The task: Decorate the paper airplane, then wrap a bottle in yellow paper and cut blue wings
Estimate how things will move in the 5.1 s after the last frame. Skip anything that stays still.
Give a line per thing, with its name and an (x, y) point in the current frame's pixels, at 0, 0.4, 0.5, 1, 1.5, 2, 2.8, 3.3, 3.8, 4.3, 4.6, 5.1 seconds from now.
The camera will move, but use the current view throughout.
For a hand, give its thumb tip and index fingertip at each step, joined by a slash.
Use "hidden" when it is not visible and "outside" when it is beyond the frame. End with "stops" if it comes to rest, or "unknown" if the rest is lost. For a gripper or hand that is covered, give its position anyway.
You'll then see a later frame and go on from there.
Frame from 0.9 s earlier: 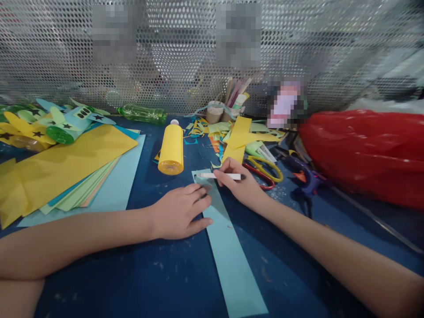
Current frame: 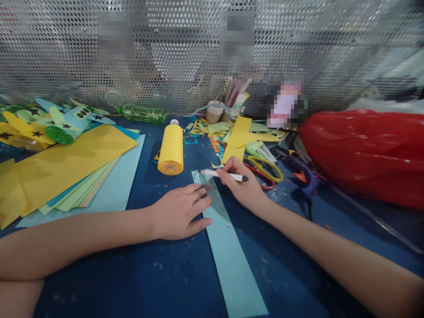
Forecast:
light blue paper strip: (225, 240) (225, 240) (225, 240) (225, 240) (225, 240) (225, 240) (225, 240) (225, 240) (225, 240) (223, 244) (219, 248) (223, 172)
white marker pen: (224, 175) (227, 174) (228, 175) (234, 173) (237, 174) (245, 168) (223, 179) (223, 179) (241, 168) (242, 169) (241, 170) (260, 167)
left hand: (212, 222)/(209, 202) (212, 222)/(209, 202) (212, 222)/(209, 202) (212, 222)/(209, 201) (212, 222)/(210, 201) (212, 221)/(209, 201) (213, 228)/(209, 200) (213, 227)/(210, 200) (212, 226)/(211, 200) (213, 227)/(218, 205) (205, 219)/(216, 208) (197, 180)/(201, 158)
right hand: (216, 168)/(228, 175) (221, 168)/(233, 174) (223, 168)/(234, 174) (228, 167)/(238, 172) (233, 169)/(244, 174) (238, 160)/(246, 168) (212, 172)/(223, 177) (211, 174)/(222, 178) (239, 156)/(240, 169) (234, 158)/(242, 170) (230, 159)/(238, 170) (249, 149)/(239, 154)

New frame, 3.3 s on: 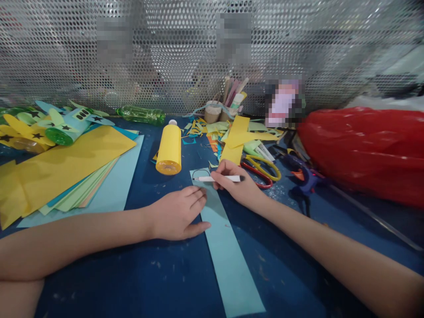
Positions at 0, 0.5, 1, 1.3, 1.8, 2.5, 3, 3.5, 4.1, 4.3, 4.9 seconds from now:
light blue paper strip: (223, 239) (223, 239) (221, 243) (216, 247) (219, 172) (213, 197) (213, 194) (212, 195) (207, 210) (207, 211) (221, 223)
white marker pen: (220, 178) (238, 167) (238, 168) (238, 169) (257, 166) (254, 163) (252, 164) (248, 166) (238, 169) (244, 162) (235, 167)
left hand: (210, 226)/(208, 199) (209, 225)/(208, 200) (210, 225)/(216, 204) (202, 218)/(214, 207) (194, 179)/(198, 158) (193, 181)/(201, 183) (200, 166)/(200, 176) (227, 95)/(226, 91) (195, 188)/(212, 184) (200, 188)/(209, 178) (210, 204)/(211, 193)
right hand: (209, 173)/(219, 177) (236, 155)/(237, 168) (231, 157)/(239, 168) (227, 158)/(235, 169) (245, 148)/(236, 154) (238, 160)/(243, 152) (235, 163)/(238, 154) (233, 164)/(237, 156) (218, 167)/(224, 158) (228, 158)/(234, 151) (227, 159)/(224, 160)

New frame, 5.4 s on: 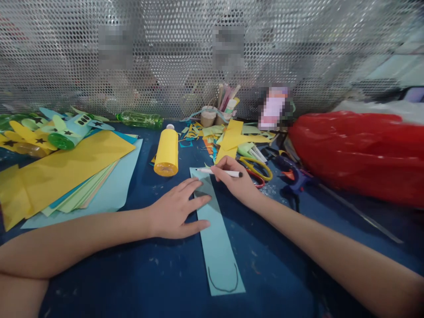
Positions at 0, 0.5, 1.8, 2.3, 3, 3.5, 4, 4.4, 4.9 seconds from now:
white marker pen: (220, 172) (215, 174) (220, 173) (225, 173) (230, 176) (216, 172) (214, 174) stops
right hand: (210, 167)/(219, 172) (205, 172)/(214, 175) (211, 168)/(220, 173) (217, 169)/(226, 173) (221, 170)/(233, 175) (207, 169)/(215, 171) (204, 173)/(214, 174) stops

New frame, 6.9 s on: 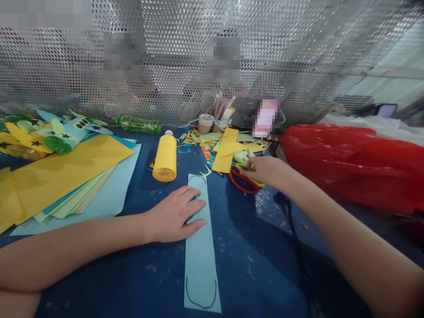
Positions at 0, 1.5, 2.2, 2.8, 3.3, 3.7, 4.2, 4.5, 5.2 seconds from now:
light blue paper strip: (200, 241) (200, 241) (190, 233) (170, 219) (174, 208) (174, 204) (181, 196) (181, 197) (188, 202)
scissors with red and yellow handles: (241, 176) (207, 177) (224, 165) (236, 159) (231, 156) (224, 163) (215, 174) (213, 176) (213, 177)
left hand: (206, 222)/(204, 209) (206, 222)/(203, 210) (199, 194)/(197, 175) (203, 189)/(200, 190) (194, 169)/(193, 175) (185, 156)/(187, 161) (187, 156)/(187, 160) (190, 160)/(191, 165) (198, 173)/(198, 175)
right hand: (240, 170)/(248, 172) (213, 185)/(215, 180) (209, 174)/(221, 169) (212, 167)/(222, 167) (224, 155)/(217, 172) unknown

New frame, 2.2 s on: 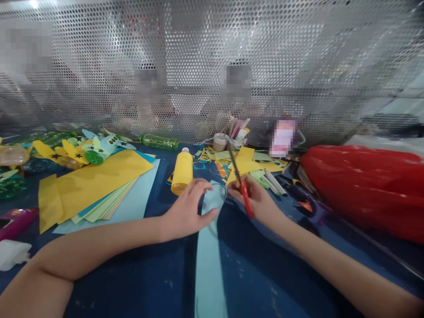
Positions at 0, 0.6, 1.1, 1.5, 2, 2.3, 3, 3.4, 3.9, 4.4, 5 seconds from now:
light blue paper strip: (209, 249) (190, 232) (194, 222) (195, 218) (202, 210) (203, 212) (209, 218) stops
scissors with red and yellow handles: (241, 184) (253, 179) (248, 176) (242, 183) (233, 192) stops
left hand: (217, 211)/(215, 192) (221, 206)/(218, 207) (212, 186)/(211, 191) (205, 174)/(205, 178) (207, 174)/(206, 177) (210, 178)/(209, 182) (218, 190)/(217, 192) (220, 193)/(220, 194) (212, 180)/(208, 196) (213, 181)/(207, 198) (210, 178)/(204, 195)
right hand: (226, 191)/(238, 187) (230, 186)/(239, 186) (242, 175)/(235, 190) unknown

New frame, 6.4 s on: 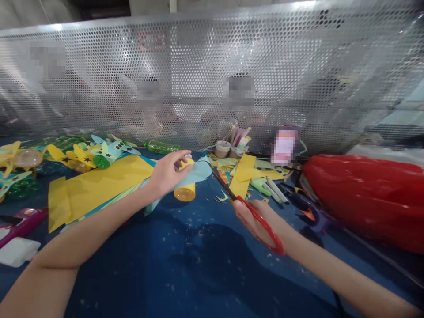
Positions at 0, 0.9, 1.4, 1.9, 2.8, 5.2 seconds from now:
light blue paper strip: (182, 179) (179, 185) (179, 185) (183, 189) (186, 195) (184, 193)
scissors with red and yellow handles: (234, 198) (233, 205) (230, 207) (229, 208) (230, 208) hidden
left hand: (193, 166)/(193, 154) (197, 183)/(207, 197) (194, 184)/(205, 195) (197, 190)/(209, 203) (205, 197)/(218, 208) (198, 192)/(208, 214)
right hand: (228, 200)/(247, 219) (230, 210)/(245, 233) (233, 213)/(238, 241) (236, 219)/(225, 234) (236, 213)/(232, 239) unknown

